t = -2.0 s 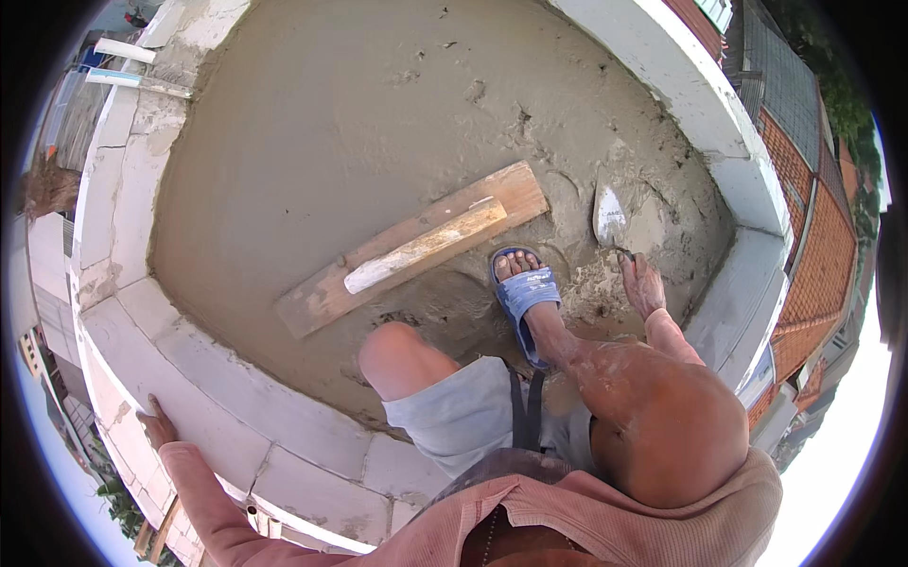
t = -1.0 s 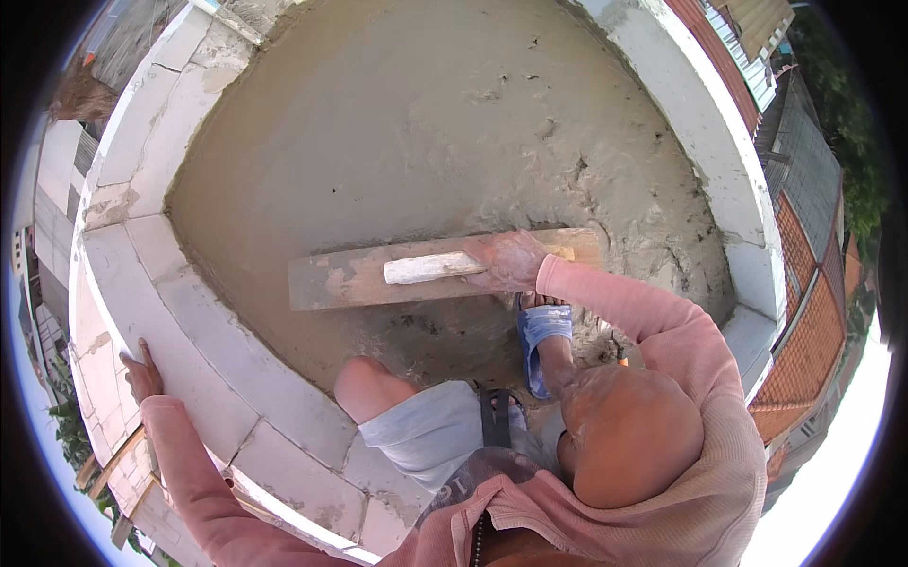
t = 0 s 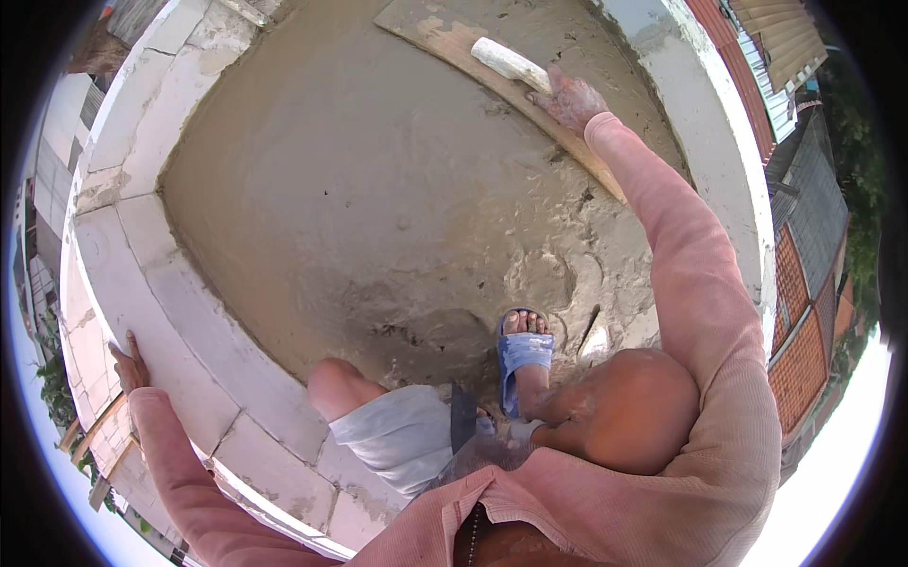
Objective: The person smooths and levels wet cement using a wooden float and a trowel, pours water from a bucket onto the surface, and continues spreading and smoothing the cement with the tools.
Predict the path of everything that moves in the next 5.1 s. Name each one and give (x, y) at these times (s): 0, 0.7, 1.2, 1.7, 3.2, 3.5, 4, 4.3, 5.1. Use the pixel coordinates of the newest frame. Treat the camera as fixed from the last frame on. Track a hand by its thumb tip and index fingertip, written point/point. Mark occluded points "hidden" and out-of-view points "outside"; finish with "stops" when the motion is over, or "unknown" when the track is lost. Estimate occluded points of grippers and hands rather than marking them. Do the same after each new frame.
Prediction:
wooden float with white handle: (518, 82) (570, 99) (480, 123) (476, 228) (476, 110) (587, 153) (637, 165) (559, 66) (489, 196)
right hand: (531, 95)/(553, 82) (566, 103)/(590, 98) (502, 144)/(522, 124) (511, 97)/(521, 88) (471, 127)/(504, 119) (591, 174)/(616, 182) (635, 187)/(652, 189) (549, 67)/(574, 82) (524, 222)/(537, 195)

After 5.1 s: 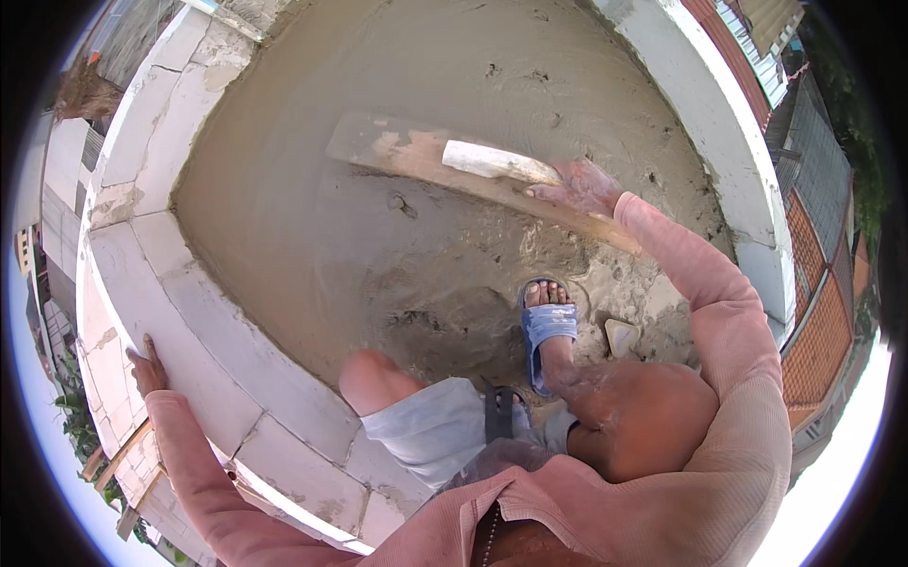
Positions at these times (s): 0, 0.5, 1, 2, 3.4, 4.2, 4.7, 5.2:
wooden float with white handle: (494, 173) (490, 30) (428, 201) (620, 190) (536, 196) (492, 168) (502, 167) (519, 173)
metal trowel with orange handle: (621, 343) (621, 343) (621, 343) (621, 343) (621, 343) (621, 343) (755, 430) (760, 453)
left hand: (146, 337)/(128, 350) (149, 334)/(130, 347) (146, 328)/(127, 341) (144, 316)/(128, 330) (253, 261)/(208, 238) (517, 174)/(480, 142) (519, 179)/(484, 160) (535, 207)/(506, 168)
right hand: (530, 189)/(539, 166) (485, 29)/(497, 26) (450, 216)/(464, 188) (622, 213)/(634, 218) (534, 221)/(530, 219) (653, 368)/(650, 350) (719, 421)/(730, 415) (719, 435)/(728, 438)

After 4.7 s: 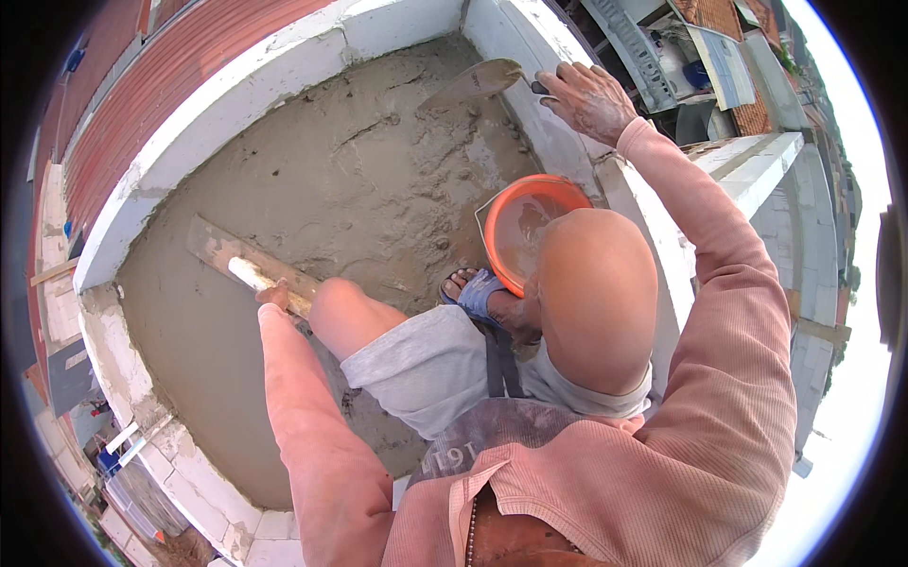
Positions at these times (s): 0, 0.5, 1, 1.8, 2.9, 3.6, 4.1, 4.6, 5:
wooden float with white handle: (270, 281) (255, 289) (342, 287) (249, 264) (253, 273) (296, 246) (353, 198) (253, 270) (293, 231)
metal trowel with orange handle: (499, 77) (569, 51) (577, 54) (576, 55) (569, 55) stops
left hand: (274, 276)/(261, 296) (276, 287)/(249, 301) (361, 317)/(331, 317) (250, 262)/(229, 278) (261, 267)/(239, 281) (320, 269)/(294, 271) (383, 300)/(358, 301) (253, 265)/(239, 285) (317, 245)/(284, 252)
right hand: (553, 102)/(547, 83) (588, 99)/(600, 84) (592, 102)/(604, 87) stops

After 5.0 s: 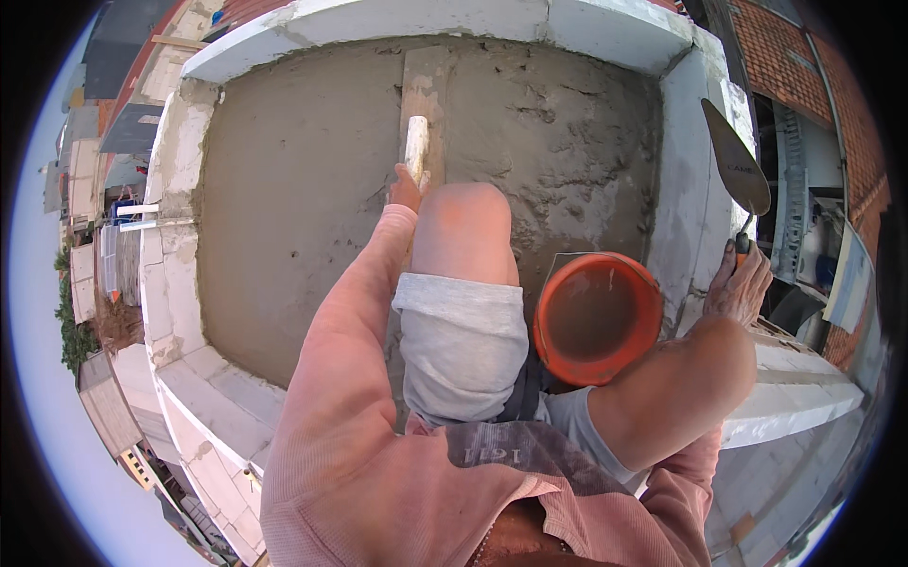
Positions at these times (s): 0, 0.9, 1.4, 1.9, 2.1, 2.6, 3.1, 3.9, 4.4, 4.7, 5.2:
wooden float with white handle: (418, 156) (403, 153) (504, 175) (381, 149) (456, 144) (402, 150) (472, 150) (377, 137) (533, 189) (418, 142) (352, 170)
metal trowel with orange handle: (748, 189) (748, 189) (750, 188) (747, 190) (751, 192) (749, 190) (749, 189) (753, 188) (747, 191) (756, 183) (492, 215)
left hand: (430, 182)/(399, 166) (407, 172)/(376, 164) (460, 232)/(437, 221) (388, 146)/(363, 151) (459, 171)/(427, 159) (414, 162)/(383, 162) (465, 192)/(437, 177) (382, 147)/(357, 148) (492, 230)/(468, 213) (411, 188)/(389, 183) (358, 202)/(341, 210)
right hand: (732, 248)/(754, 242) (730, 247)/(752, 241) (730, 247)/(753, 241) (733, 247)/(754, 242) (735, 248)/(756, 243) (735, 249)/(754, 241) (731, 248)/(753, 241) (732, 246)/(752, 240) (730, 247)/(750, 241) (742, 246)/(758, 238) (495, 248)/(503, 240)

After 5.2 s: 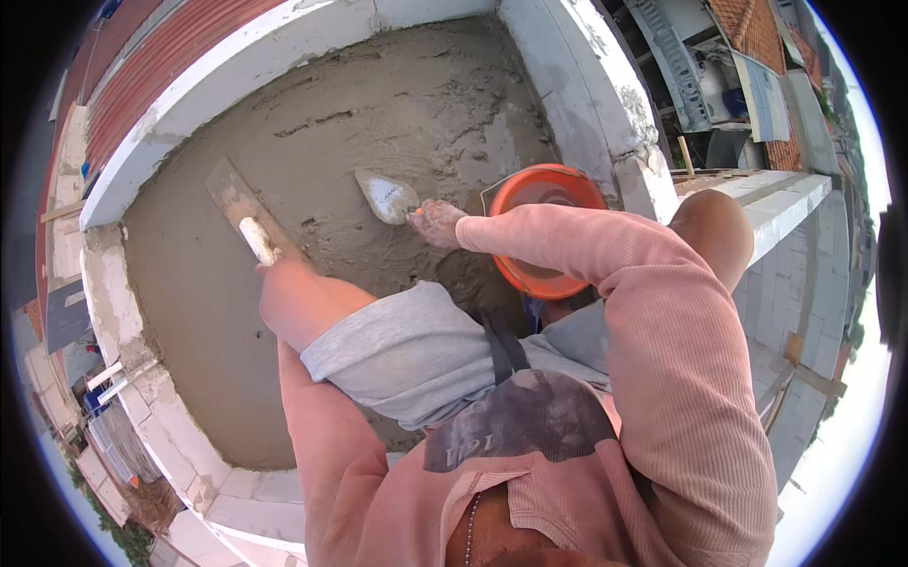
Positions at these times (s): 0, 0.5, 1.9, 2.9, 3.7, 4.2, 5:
wooden float with white handle: (261, 244) (252, 252) (249, 256) (268, 224) (244, 247) (257, 242) (248, 251)
metal trowel with orange handle: (397, 204) (381, 229) stops
left hand: (281, 268)/(272, 284) (269, 256)/(253, 275) (268, 270)/(251, 285) (321, 247)/(304, 244) (268, 274)/(258, 279) stops
right hand: (417, 231)/(420, 221) (515, 84)/(511, 84) (525, 158)/(522, 155) (493, 117)/(487, 113) (556, 58)/(555, 56) (470, 110)/(460, 100) (484, 107)/(475, 98)

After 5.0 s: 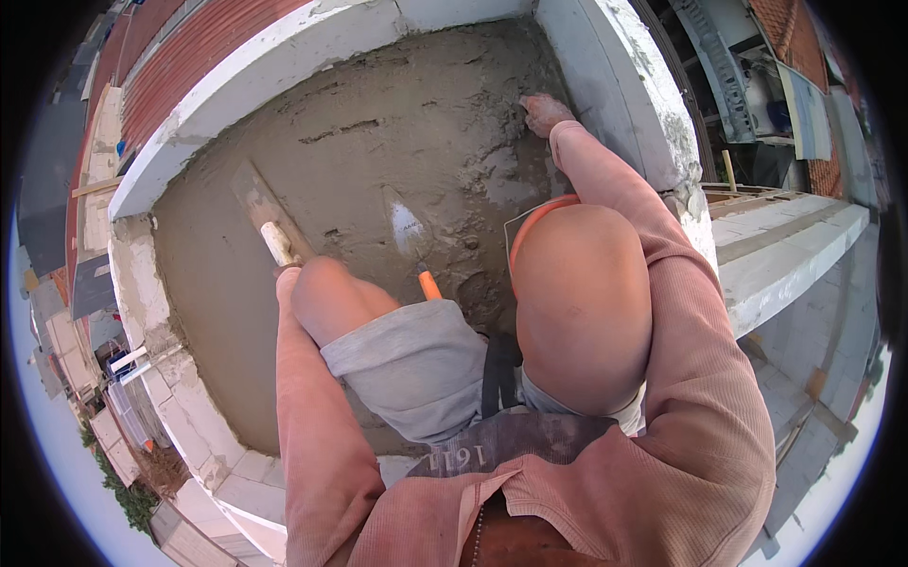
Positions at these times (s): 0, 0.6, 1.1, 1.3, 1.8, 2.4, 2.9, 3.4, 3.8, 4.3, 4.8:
wooden float with white handle: (281, 244) (292, 236) (286, 237) (290, 235) (288, 235) (300, 228) (289, 241) (293, 231) (296, 233) (296, 232) (292, 241)
orange plastic bucket: (546, 234) (546, 234) (546, 234) (546, 234) (546, 234) (590, 257) (584, 267) (539, 203) (489, 63) outside outside
left hand: (297, 265)/(287, 271) (301, 261)/(289, 269) (305, 258)/(292, 267) (307, 255)/(294, 264) (306, 247)/(292, 259) (311, 244)/(297, 258) (297, 259)/(302, 268) (307, 247)/(295, 261) stops
right hand: (533, 116)/(525, 105) (681, 80)/(679, 67) (475, 246)/(472, 241) (473, 246)/(471, 239) (662, 170)/(671, 148) (584, 210)/(568, 192) (588, 214)/(587, 218) (594, 188)/(595, 198) (574, 80)/(566, 92) outside outside

